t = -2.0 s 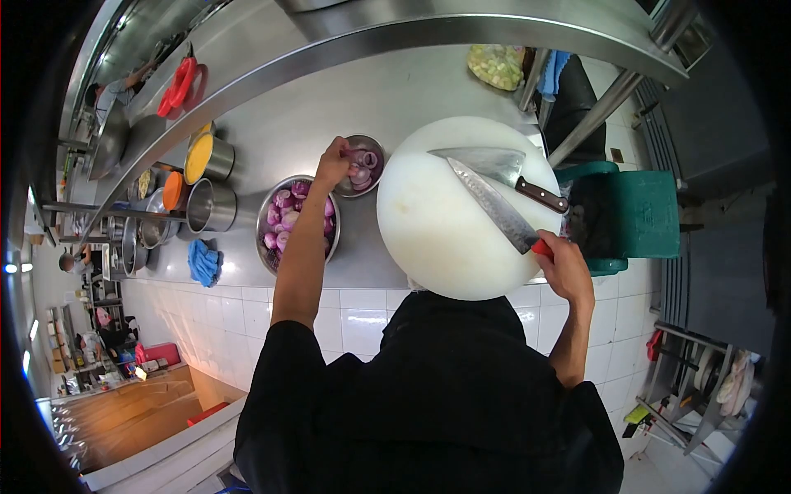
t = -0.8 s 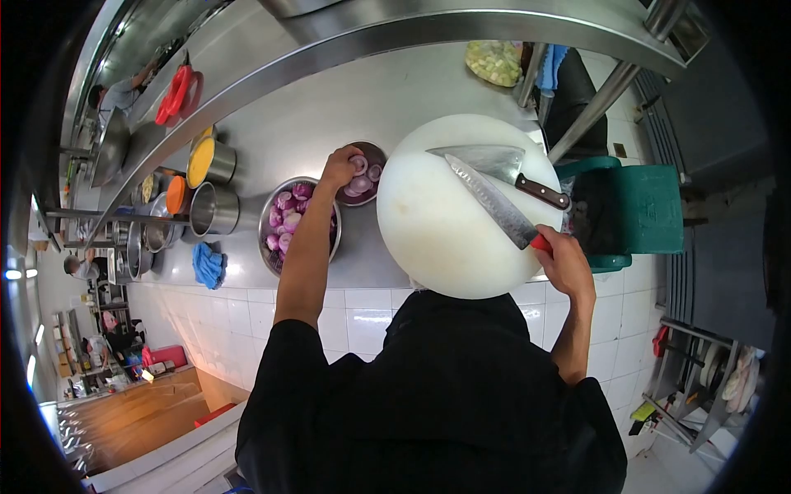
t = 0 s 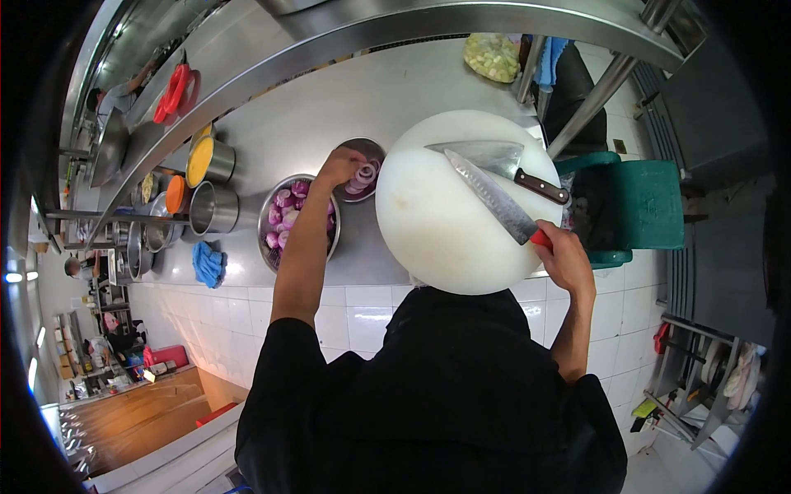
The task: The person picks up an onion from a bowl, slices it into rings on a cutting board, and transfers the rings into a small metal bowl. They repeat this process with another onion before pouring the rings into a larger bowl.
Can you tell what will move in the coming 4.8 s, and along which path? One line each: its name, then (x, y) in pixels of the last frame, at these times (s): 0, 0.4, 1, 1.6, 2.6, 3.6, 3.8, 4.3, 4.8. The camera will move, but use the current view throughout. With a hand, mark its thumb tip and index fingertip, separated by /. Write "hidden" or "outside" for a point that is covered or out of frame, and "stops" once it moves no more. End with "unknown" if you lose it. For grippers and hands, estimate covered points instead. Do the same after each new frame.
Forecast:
left hand: (362, 164)/(364, 162) (366, 172)/(370, 169) (353, 159)/(355, 155) (364, 182)/(357, 173) (347, 159)/(350, 152) (354, 174)/(350, 165) (363, 186)/(355, 178) (344, 173)/(352, 165) (347, 165)/(349, 157)

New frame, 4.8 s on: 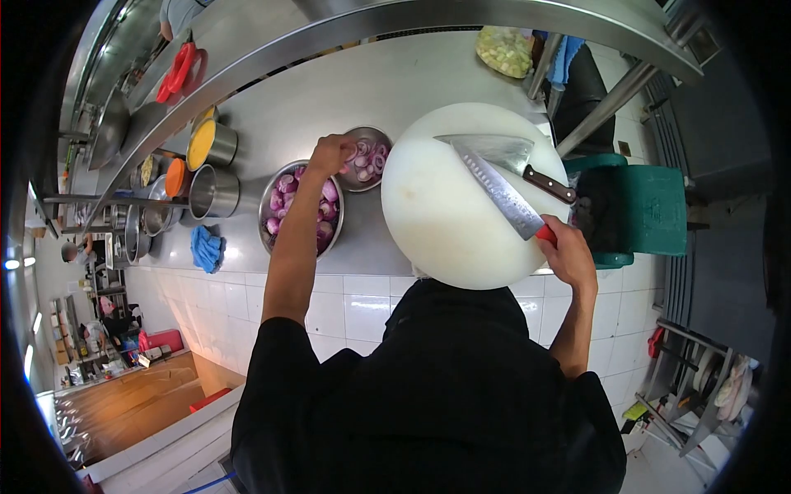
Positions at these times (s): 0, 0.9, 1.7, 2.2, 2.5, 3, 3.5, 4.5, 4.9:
red-handled chef's knife: (510, 203) (511, 202) (538, 175) (493, 222) (493, 232) (481, 223) (458, 229) (480, 263) (479, 260)
peeled red onion: hidden hidden hidden hidden (300, 202) (439, 205) (432, 220) stops
left hand: (353, 152)/(355, 144) (364, 161)/(370, 145) (297, 154)/(303, 143) (299, 210)/(298, 190) (310, 205)/(301, 183) (430, 222)/(446, 200) (431, 234)/(432, 220) (434, 236)/(439, 220) (432, 233)/(439, 219)
right hand: (543, 241)/(543, 219) (543, 243)/(543, 220) (587, 208)/(578, 186) (529, 260)/(519, 236) (529, 272)/(520, 252) (509, 260)/(507, 239) (491, 274)/(491, 255) (522, 317)/(523, 307) (521, 314)/(522, 304)

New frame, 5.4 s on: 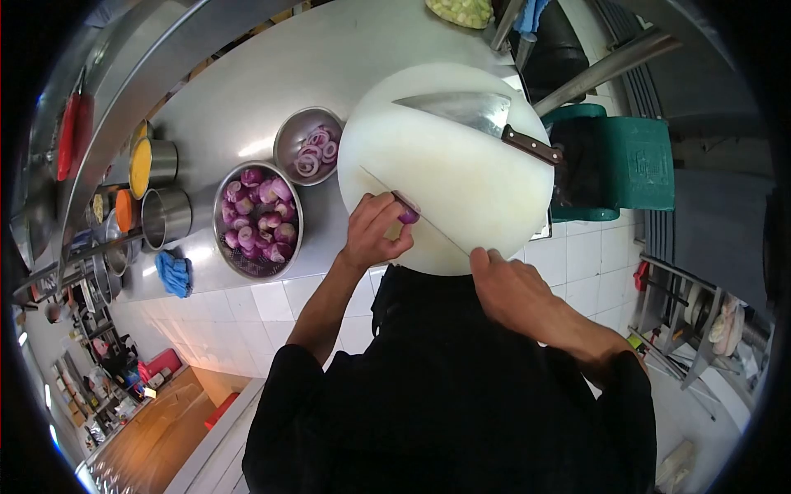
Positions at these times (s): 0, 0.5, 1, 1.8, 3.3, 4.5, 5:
red-handled chef's knife: (442, 233) (453, 208) (532, 201) (647, 286) (453, 222) (446, 240) (452, 227)
peeled red onion: (403, 210) (405, 211) (412, 199) (426, 183) (406, 213) stops
onion end piece: hidden (427, 185) (512, 178) hidden hidden hidden hidden
round red onion slice: hidden hidden hidden hidden hidden (408, 205) (424, 203)
left hand: (404, 223)/(405, 208) (402, 223)/(403, 210) (414, 211)/(417, 190) (620, 198)/(637, 169) (406, 224)/(402, 213) stops
right hand: (487, 282)/(489, 270) (498, 257)/(498, 245) (554, 257)/(568, 241) (641, 344)/(659, 330) (491, 262)/(496, 252) (499, 282)/(501, 275) (494, 270)/(497, 258)

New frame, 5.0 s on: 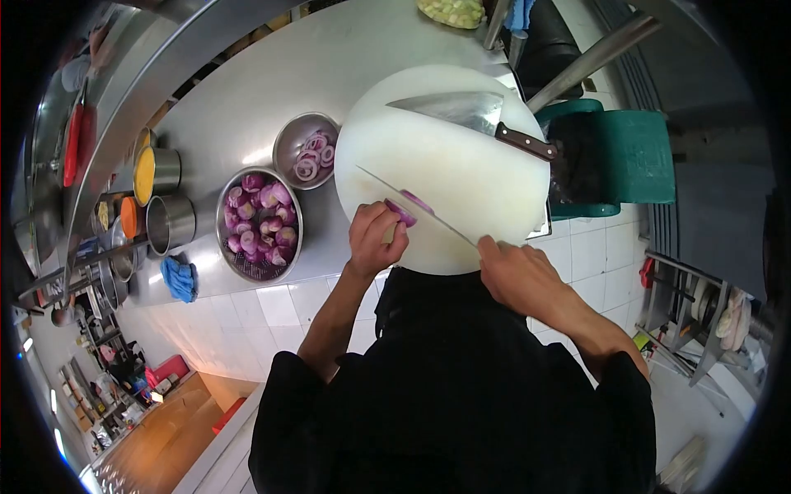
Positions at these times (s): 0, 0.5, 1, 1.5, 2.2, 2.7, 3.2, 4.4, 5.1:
red-handled chef's knife: (447, 226) (457, 259) (468, 259) (468, 260) (465, 254) (455, 247) (447, 242) (527, 179) (548, 236)
round red onion slice: (418, 203) (430, 235) (436, 231) (436, 234) (433, 231) (430, 228) (424, 226) hidden (493, 175)
round red onion slice: hidden hidden hidden hidden hidden (400, 208) (396, 207) (430, 142) (427, 143)
left hand: (401, 223)/(396, 215) (401, 221)/(398, 210) (401, 223)/(398, 212) (399, 225)/(401, 214) (399, 224)/(398, 211) (397, 223)/(394, 210) (396, 222)/(388, 210) (470, 180)/(487, 155) (392, 204)/(390, 184)
right hand: (491, 268)/(493, 256) (508, 305)/(511, 299) (519, 299)/(521, 293) (520, 300)/(523, 295) (518, 294)/(520, 286) (511, 286)/(513, 277) (497, 277)/(498, 269) (570, 201)/(574, 192) (582, 267)/(590, 257)

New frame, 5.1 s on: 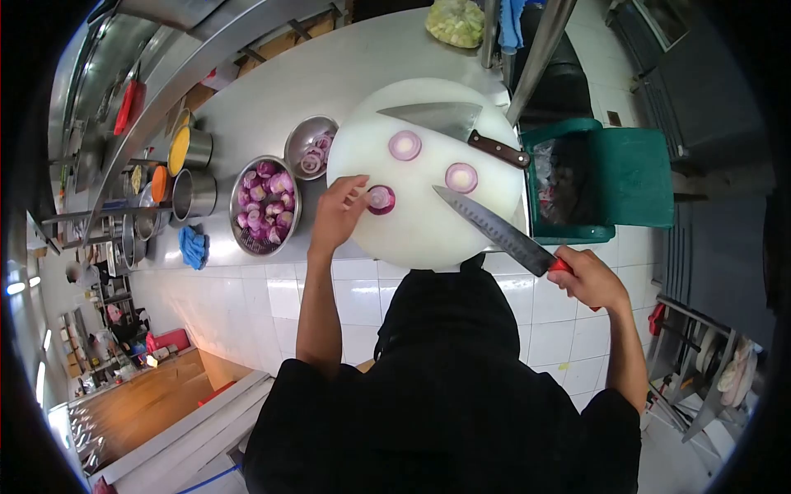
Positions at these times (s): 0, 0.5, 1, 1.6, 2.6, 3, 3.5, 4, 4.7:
red-handled chef's knife: (514, 242) (463, 274) (449, 274) (447, 279) (425, 272) (425, 266) (425, 273) (433, 274) (412, 268)
peeled red onion: (379, 199) (408, 217) (408, 218) (409, 217) (407, 209) (408, 206) (407, 205) (404, 209) (405, 222)
left hand: (367, 196)/(368, 179) (398, 233)/(403, 218) (398, 229)/(403, 216) (400, 229)/(403, 215) (394, 217)/(402, 208) (394, 211)/(400, 203) (394, 210)/(398, 201) (391, 216)/(398, 210) (387, 226)/(399, 224)
right hand: (548, 277)/(560, 269) (470, 303)/(473, 309) (451, 297)/(453, 303) (449, 305)/(452, 307) (419, 296)/(424, 300) (417, 286)/(424, 292) (419, 295)/(428, 299) (429, 296)/(436, 296) (404, 288)/(412, 295)

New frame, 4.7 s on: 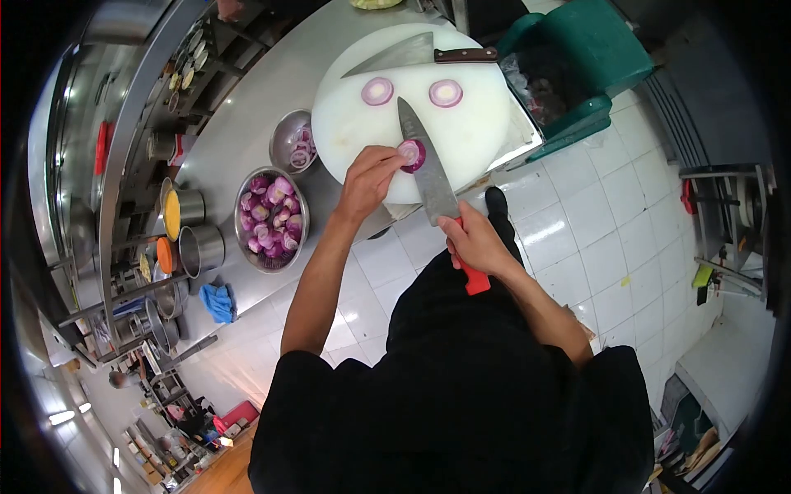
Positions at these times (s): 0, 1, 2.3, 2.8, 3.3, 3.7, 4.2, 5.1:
red-handled chef's knife: (439, 196) (440, 202) (429, 204) (446, 199) (500, 163) (508, 117) (479, 86) (453, 94)
peeled red onion: (410, 156) (409, 154) (403, 149) (398, 153) (383, 140) (352, 147) (284, 145) (279, 133)
left hand: (395, 168)/(405, 158) (399, 172)/(408, 160) (392, 161)/(396, 152) (391, 165)/(390, 154) (376, 147)/(372, 128) (358, 153)/(355, 140) (283, 144)/(282, 134) (279, 135)/(280, 124)
right hand: (440, 219)/(452, 227) (441, 228)/(451, 235) (432, 224)/(441, 228) (454, 217)/(467, 218) (525, 187)/(538, 179) (537, 145)/(546, 145) (511, 112)/(531, 111) (480, 125)/(500, 122)

